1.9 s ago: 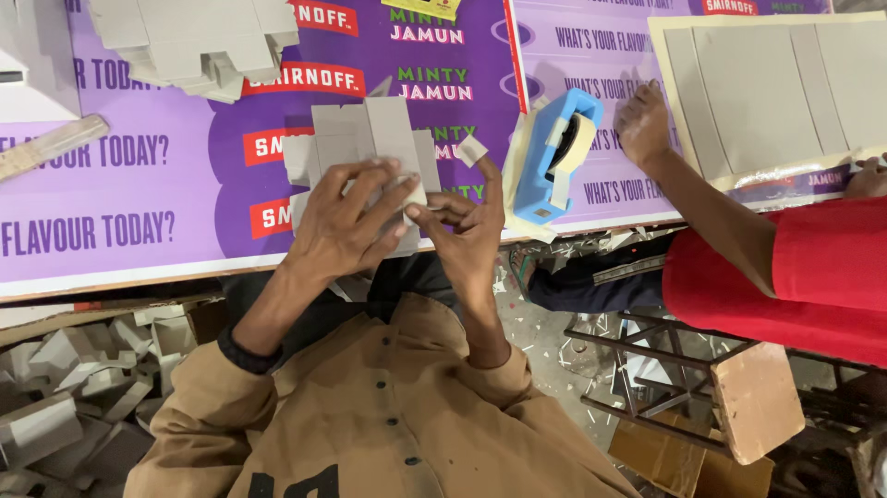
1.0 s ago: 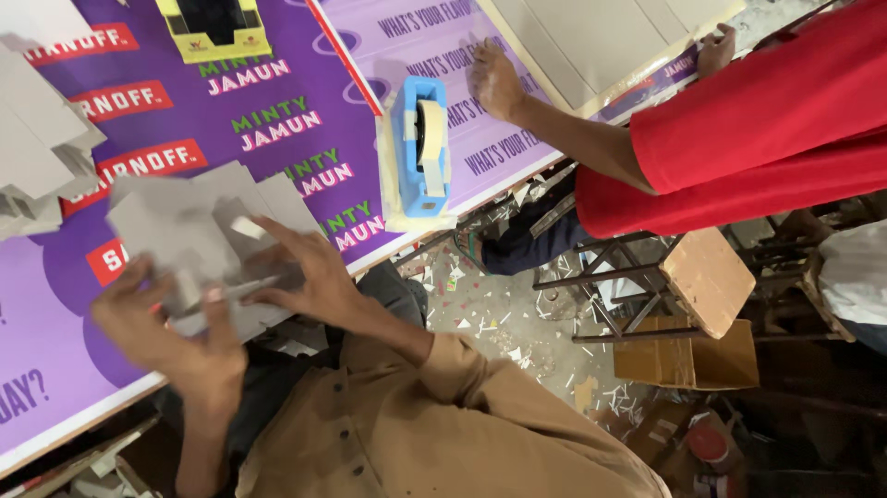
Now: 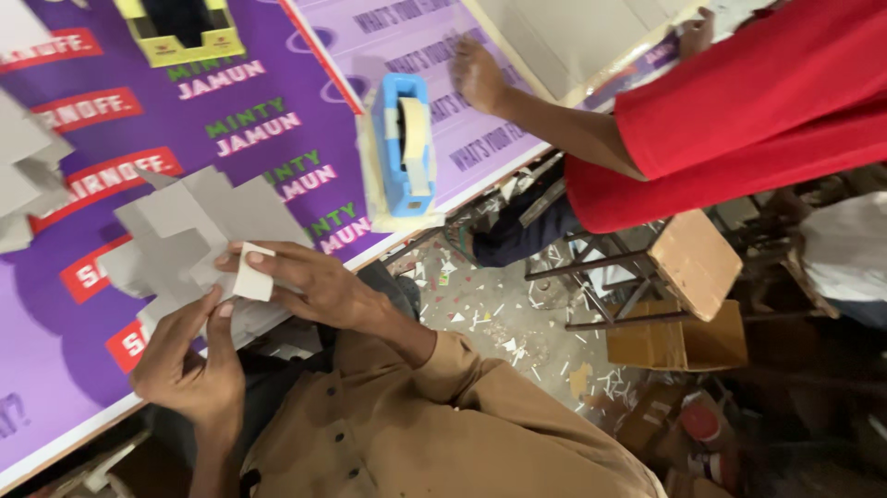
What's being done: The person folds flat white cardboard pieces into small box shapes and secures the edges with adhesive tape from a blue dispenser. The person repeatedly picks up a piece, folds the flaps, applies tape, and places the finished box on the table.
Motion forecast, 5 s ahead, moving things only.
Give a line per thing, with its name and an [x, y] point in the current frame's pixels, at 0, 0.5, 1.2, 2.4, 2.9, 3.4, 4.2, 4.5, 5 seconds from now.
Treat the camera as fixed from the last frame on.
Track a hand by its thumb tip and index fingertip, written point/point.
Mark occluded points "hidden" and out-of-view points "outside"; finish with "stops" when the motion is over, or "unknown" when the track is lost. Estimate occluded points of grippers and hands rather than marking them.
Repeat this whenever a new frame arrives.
white cardboard box piece: [201, 249] [193, 233] [196, 227] [242, 312] [207, 281] [186, 240] [182, 235] [186, 233] [188, 231]
piece of masking tape: [255, 271] [277, 285] hidden [266, 246] [224, 225] [141, 179] [142, 185] [150, 184] [157, 187]
left hand: [222, 303]/[211, 289] [222, 293]/[223, 283] [246, 285]/[227, 250] [218, 329]/[193, 266] [197, 271]/[152, 245] [233, 269]/[199, 240] [216, 272]/[194, 248] [219, 273]/[202, 251] [222, 273]/[213, 250]
right hand: [258, 292]/[247, 250] [278, 283]/[269, 270] [256, 277]/[245, 269] [304, 285]/[290, 256] [257, 262]/[267, 233] [226, 254]/[224, 254] [247, 264]/[251, 253] [255, 270]/[252, 255] [437, 172]/[431, 168]

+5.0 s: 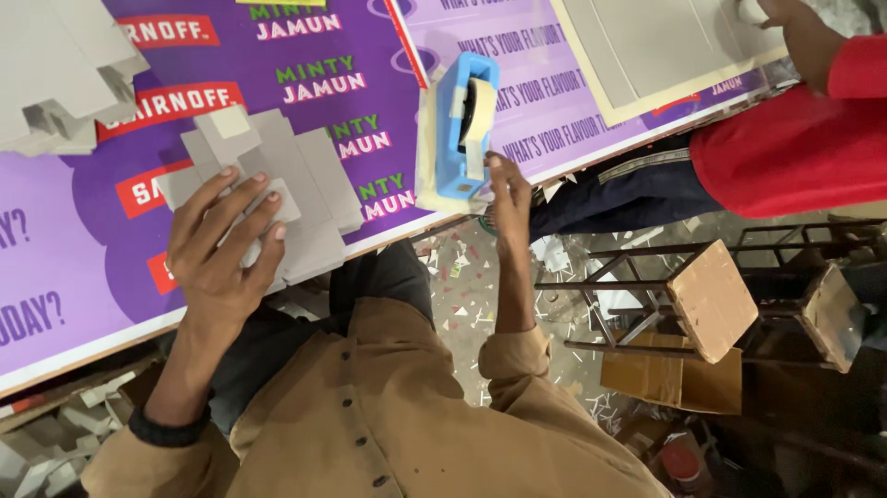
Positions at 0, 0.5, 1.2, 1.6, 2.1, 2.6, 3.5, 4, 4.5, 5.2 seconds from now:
piece of masking tape: hidden hidden [540, 149] [444, 143] [346, 123] [325, 156] [336, 177] [327, 181] [330, 218] [292, 215]
piece of masking tape: hidden hidden [478, 182] [395, 267] [287, 194] [275, 206] hidden hidden hidden hidden
left hand: [276, 222]/[273, 197] [272, 222]/[270, 200] [271, 222]/[268, 199] [274, 232]/[275, 200] [286, 244]/[275, 194] [253, 228]/[257, 185] [262, 231]/[246, 208] [282, 227]/[275, 216] [279, 229]/[274, 218] [288, 225]/[282, 188]
right hand: [493, 163]/[487, 157] [498, 200]/[502, 206] [477, 193]/[542, 152] [414, 260]/[497, 218] [291, 222]/[349, 132] [286, 225]/[307, 192] [308, 224]/[330, 139] [309, 228]/[328, 157] [331, 225]/[330, 207] [297, 232]/[291, 225]

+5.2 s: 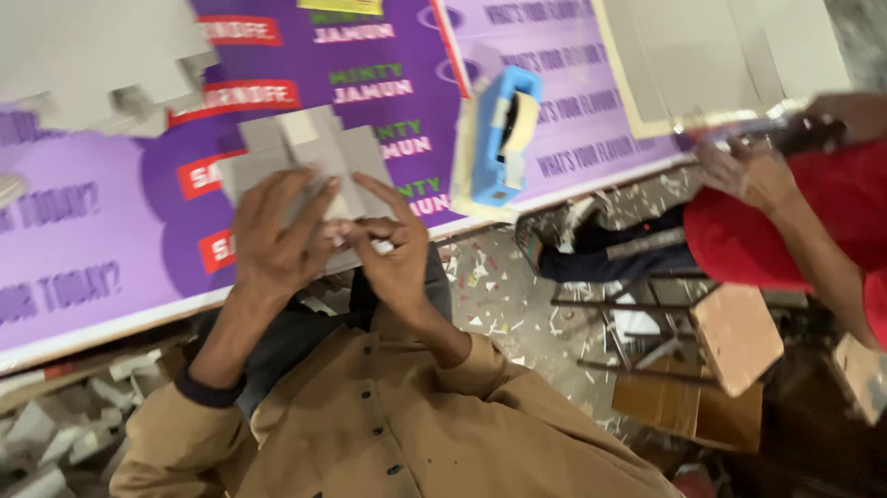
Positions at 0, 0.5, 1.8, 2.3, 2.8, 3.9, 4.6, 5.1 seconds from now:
white cardboard box piece: [319, 169] [312, 179] [358, 223] [374, 205] [394, 185] [419, 161] hidden hidden
left hand: [332, 220]/[331, 185] [347, 231]/[344, 214] [336, 258]/[290, 192] [314, 236]/[314, 194] [304, 264]/[289, 227] [263, 250]/[259, 221] [274, 251]/[263, 221] [293, 250]/[227, 194]
right hand: [339, 227]/[335, 220] [343, 238]/[372, 194] [399, 226]/[422, 188] [410, 217]/[446, 167] [448, 199]/[449, 168] [432, 206]/[464, 174] [374, 191]/[399, 146] [381, 193]/[421, 145]

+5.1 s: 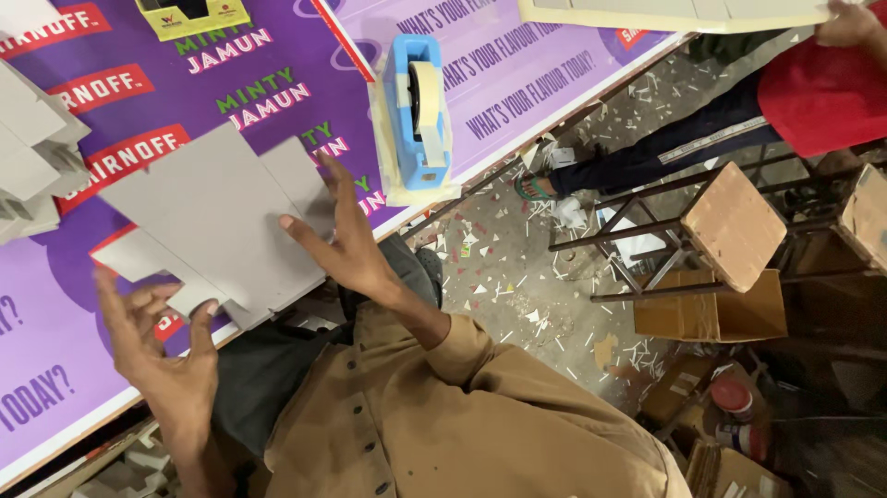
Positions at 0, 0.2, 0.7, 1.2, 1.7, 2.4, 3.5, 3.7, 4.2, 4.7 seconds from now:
white cardboard box piece: [222, 228] [192, 247] [176, 292] [222, 342] [201, 235] [206, 207] [187, 205] [188, 210] [183, 206] [183, 215]
piece of masking tape: hidden hidden hidden hidden hidden hidden [425, 168] [460, 172] [468, 136] [336, 179]
piece of masking tape: hidden hidden hidden hidden hidden hidden hidden hidden [426, 174] [285, 277]
left hand: [216, 303]/[114, 272] [211, 308]/[120, 292] [115, 342]/[137, 279] [152, 341]/[191, 284] [267, 283]/[261, 248] [248, 252]/[238, 242] [239, 249]/[229, 244] [240, 252]/[232, 249] [240, 251]/[229, 245] [213, 277]/[212, 240]
right hand: [285, 220]/[316, 155] [260, 255]/[275, 203] [299, 339]/[259, 281] [298, 366]/[278, 367] [265, 266]/[248, 255] [275, 238]/[265, 234] [422, 186]/[432, 194] [457, 176]/[463, 170] [432, 189]/[482, 139] [306, 259]/[331, 174]

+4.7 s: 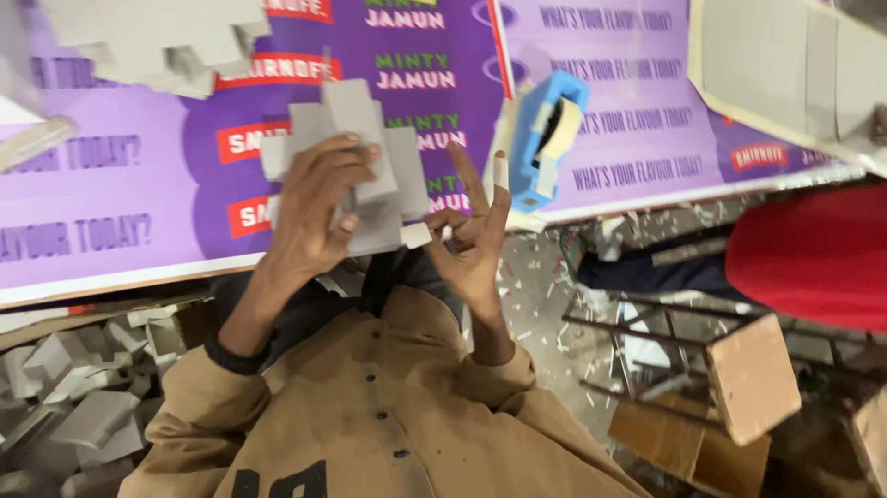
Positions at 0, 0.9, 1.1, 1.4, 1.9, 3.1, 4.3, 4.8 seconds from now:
white cardboard box piece: [358, 145] [356, 145] [346, 150] [330, 163] [350, 146] [358, 153] [363, 268] [361, 283]
piece of masking tape: [500, 169] [436, 151] [406, 147] [412, 161] [385, 186] [387, 197] [420, 215] [406, 244]
piece of masking tape: [416, 234] [384, 179] [368, 187] hidden hidden hidden hidden hidden
left hand: [366, 208]/[368, 176] [368, 202]/[378, 161] [364, 203]/[368, 164] [293, 212]/[271, 191] [350, 202]/[339, 181] [374, 243]/[376, 204] [335, 250]/[274, 164] [361, 272]/[361, 230]
right hand: [430, 225]/[509, 163] [382, 202]/[427, 151] [375, 202]/[403, 146] [364, 228]/[420, 165] [362, 214]/[380, 161] [381, 202]/[411, 153] [420, 266]/[422, 219] [415, 278]/[414, 234]

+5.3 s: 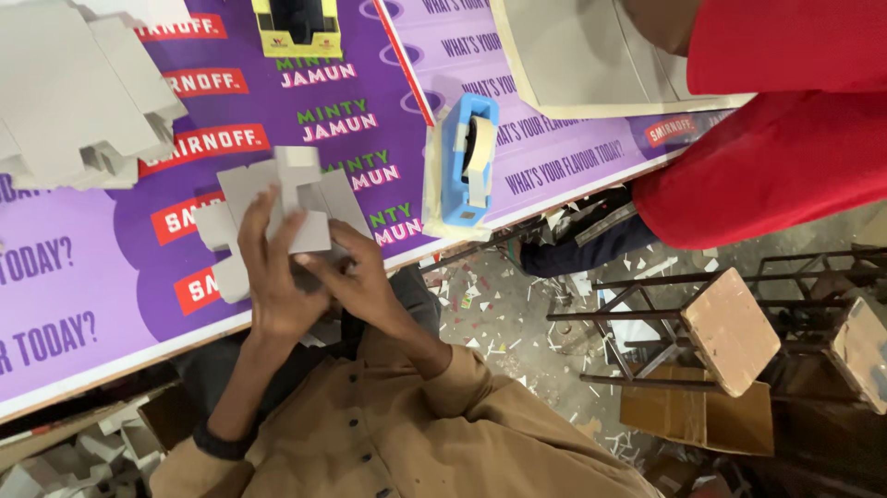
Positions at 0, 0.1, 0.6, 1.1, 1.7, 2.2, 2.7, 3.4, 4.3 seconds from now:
white cardboard box piece: [301, 208] [304, 203] [309, 196] [307, 196] [306, 195] stops
piece of masking tape: hidden hidden hidden hidden hidden hidden hidden [495, 212] [533, 153]
left hand: [331, 247]/[298, 206] [327, 257]/[314, 223] [326, 246]/[326, 220] [327, 245]/[332, 218] [327, 238]/[320, 212] [325, 241]/[320, 213] [328, 242]/[325, 230] stops
right hand: [298, 262]/[299, 221] [314, 251]/[310, 219] [342, 235]/[339, 232] [348, 236]/[350, 228] [347, 240]/[352, 231] [341, 245]/[348, 234] [508, 190]/[512, 178] [494, 217]/[502, 222] [483, 178]/[533, 151]

